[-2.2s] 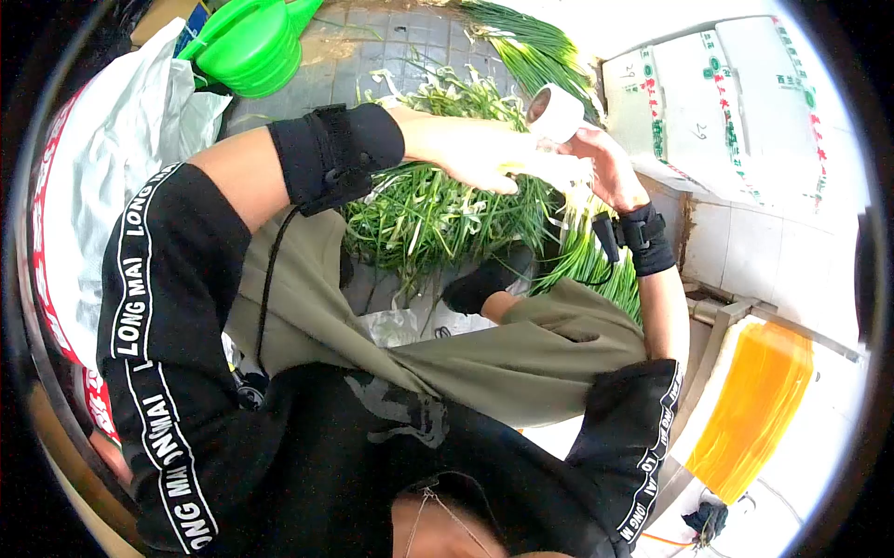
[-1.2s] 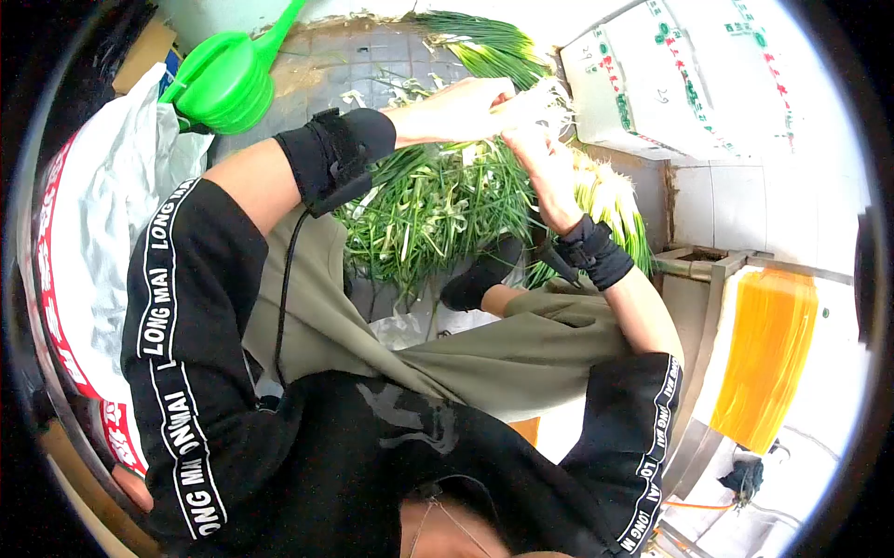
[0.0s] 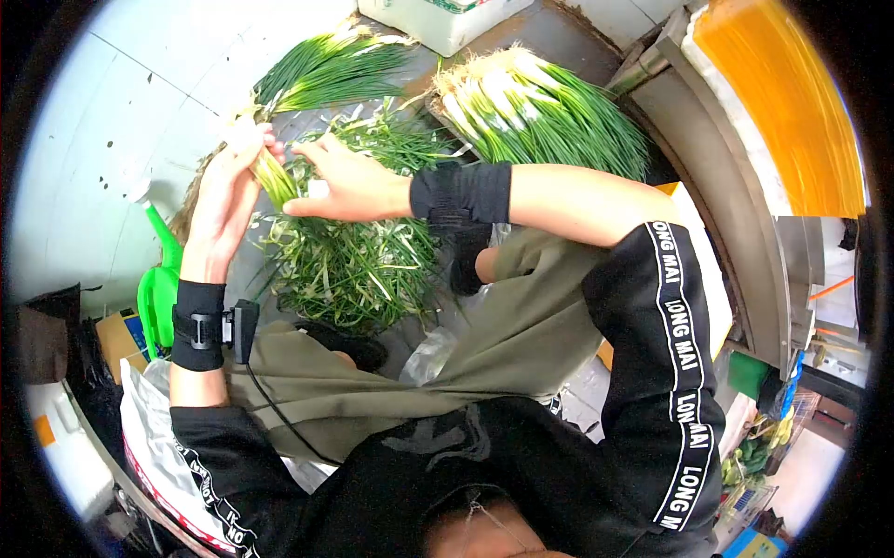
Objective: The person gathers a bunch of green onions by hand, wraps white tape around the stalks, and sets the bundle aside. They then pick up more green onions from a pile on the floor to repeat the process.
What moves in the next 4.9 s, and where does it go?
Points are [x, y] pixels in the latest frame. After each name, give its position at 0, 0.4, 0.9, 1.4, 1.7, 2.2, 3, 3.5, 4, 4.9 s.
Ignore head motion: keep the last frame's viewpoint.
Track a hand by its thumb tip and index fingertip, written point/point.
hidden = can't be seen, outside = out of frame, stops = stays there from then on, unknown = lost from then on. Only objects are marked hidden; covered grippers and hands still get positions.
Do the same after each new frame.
taped green onion bunch: [279, 184] [276, 148] [523, 29] [545, 91] [554, 94] [546, 94] hidden hidden hidden hidden
white tape roll: [319, 191] [309, 174] outside hidden hidden hidden [395, 134] [430, 106] hidden hidden
left hand: [255, 133]/[270, 121] [243, 106]/[251, 98] [241, 149]/[262, 131] [273, 190]/[287, 183] [281, 201]/[292, 195] [279, 217]/[287, 211] [258, 239]/[265, 229] [275, 228]/[280, 218] [269, 216]/[274, 201] [244, 195]/[250, 183]
right hand: [294, 209]/[301, 160] [270, 171]/[291, 144] outside [543, 82]/[556, 76] [552, 91]/[564, 87] [540, 93]/[549, 81] [398, 144]/[395, 123] [437, 118]/[419, 94] [359, 88]/[355, 72] [282, 80]/[286, 72]

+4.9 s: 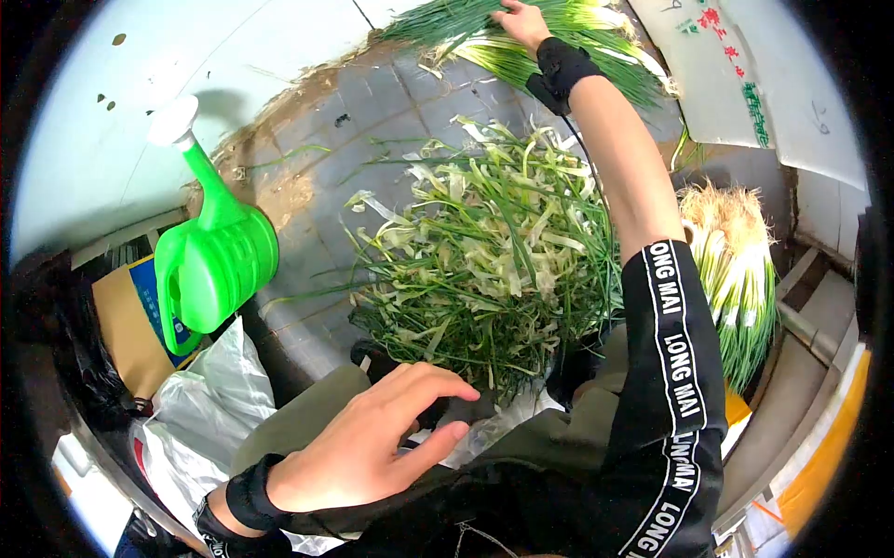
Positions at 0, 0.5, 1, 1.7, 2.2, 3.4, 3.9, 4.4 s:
loose green onion bunch: [496, 20] [496, 20] [484, 22] [499, 8] [394, 526] [471, 480] [468, 504] [469, 483]
left hand: [461, 430]/[471, 392] [469, 448]/[480, 412] [456, 441]/[464, 406] [462, 482]/[466, 451] [401, 519]/[304, 414] [488, 470]/[515, 442] [486, 527]/[522, 485] [518, 488]/[508, 463]
right hand: [493, 14]/[500, 3] [496, 89]/[487, 63] [513, 15]/[519, 5] outside outside [531, 532]/[539, 533] [524, 538]/outside [551, 508]/[540, 518]

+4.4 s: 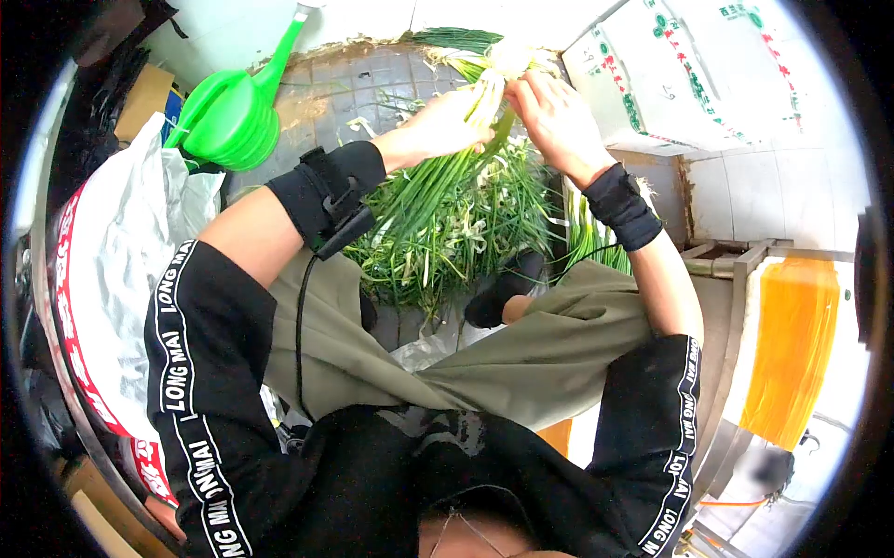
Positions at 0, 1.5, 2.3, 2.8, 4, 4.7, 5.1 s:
loose green onion bunch: [458, 151] [470, 122] [482, 151] [456, 135] [474, 149] [478, 157] [479, 162]
left hand: [495, 131]/[487, 118] [480, 128]/[486, 117] [516, 138]/[508, 138] [490, 123]/[497, 108] [493, 130]/[493, 107] [488, 141]/[486, 115] [493, 146]/[495, 140]
right hand: [518, 106]/[515, 90] [515, 96]/[523, 77] [561, 94]/[568, 91] [524, 114]/[528, 107] [525, 99]/[530, 88] [507, 114]/[515, 105] [501, 122]/[506, 108]

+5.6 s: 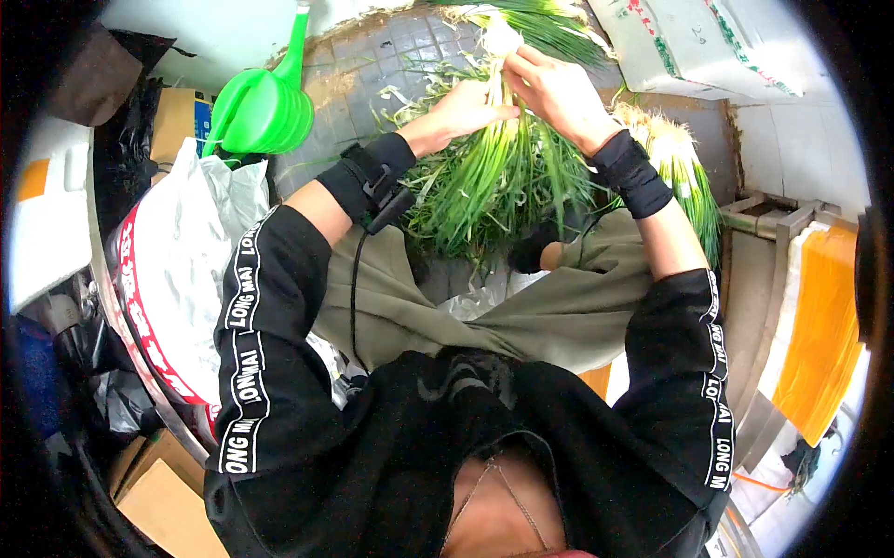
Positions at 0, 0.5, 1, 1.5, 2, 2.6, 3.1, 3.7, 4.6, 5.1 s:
loose green onion bunch: [492, 137] [486, 137] [481, 143] [476, 118] [489, 119] [482, 121] [484, 126] [481, 130] [489, 136] [489, 128]
left hand: [516, 109]/[511, 107] [513, 106]/[503, 103] [509, 121]/[500, 114] [496, 80]/[497, 68] [496, 99]/[505, 85] [507, 93]/[502, 65] [508, 102]/[487, 72] [498, 103]/[487, 76] [509, 100]/[491, 77] [515, 82]/[501, 71]
right hand: [512, 79]/[512, 63] [520, 80]/[514, 61] [571, 25]/[582, 25] [556, 92]/[552, 79] [498, 76]/[510, 68] [505, 67]/[522, 54] [501, 79]/[503, 63] [533, 73]/[542, 57] [525, 81]/[515, 56] [517, 48]/[524, 40]

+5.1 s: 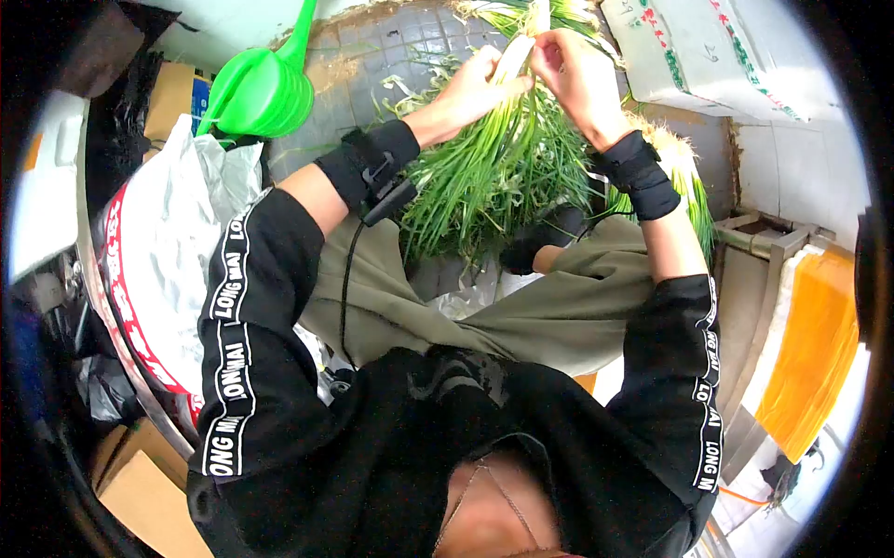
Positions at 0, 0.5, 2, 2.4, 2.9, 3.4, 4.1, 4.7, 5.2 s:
loose green onion bunch: [497, 126] [496, 123] [492, 105] [483, 104] [475, 104] [473, 112] [483, 127] [477, 137] [480, 103]
left hand: [529, 82]/[514, 69] [533, 81]/[536, 82] [527, 89]/[523, 75] [515, 81]/[519, 70] [511, 76]/[514, 67] [507, 77]/[509, 67] [519, 98]/[519, 92] [525, 109]/[520, 103] [524, 80]/[523, 82]
right hand: [536, 48]/[543, 40] [531, 51]/[539, 42] [532, 75]/[534, 62] [532, 72]/[538, 65] [562, 79]/[581, 89] [534, 65]/[536, 50] [521, 64]/[530, 58] [556, 40]/[567, 32] [532, 73]/[519, 61]

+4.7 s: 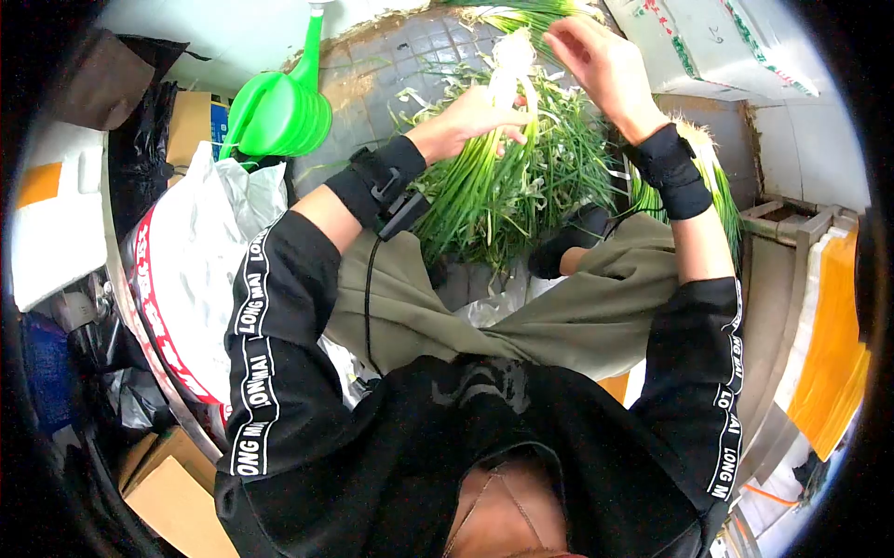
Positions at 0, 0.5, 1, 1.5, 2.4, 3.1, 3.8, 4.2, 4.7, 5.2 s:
loose green onion bunch: [489, 145] [487, 111] [486, 99] [485, 88] [510, 104] [504, 115] [505, 126] [506, 126] [507, 122] [501, 120]
left hand: [532, 113]/[529, 106] [526, 84]/[527, 86] [500, 45]/[470, 32] [473, 23]/[486, 20] [524, 72]/[523, 48] [527, 83]/[515, 49] [522, 93]/[513, 71] stops
right hand: [552, 39]/[562, 31] [535, 75]/[521, 64] [505, 70]/[519, 68] [519, 50]/[518, 35] [536, 53]/[535, 29] [542, 62]/[537, 48] [544, 69]/[537, 54] [537, 61]/[541, 48] [534, 53]/[551, 50] [540, 62]/[539, 44]

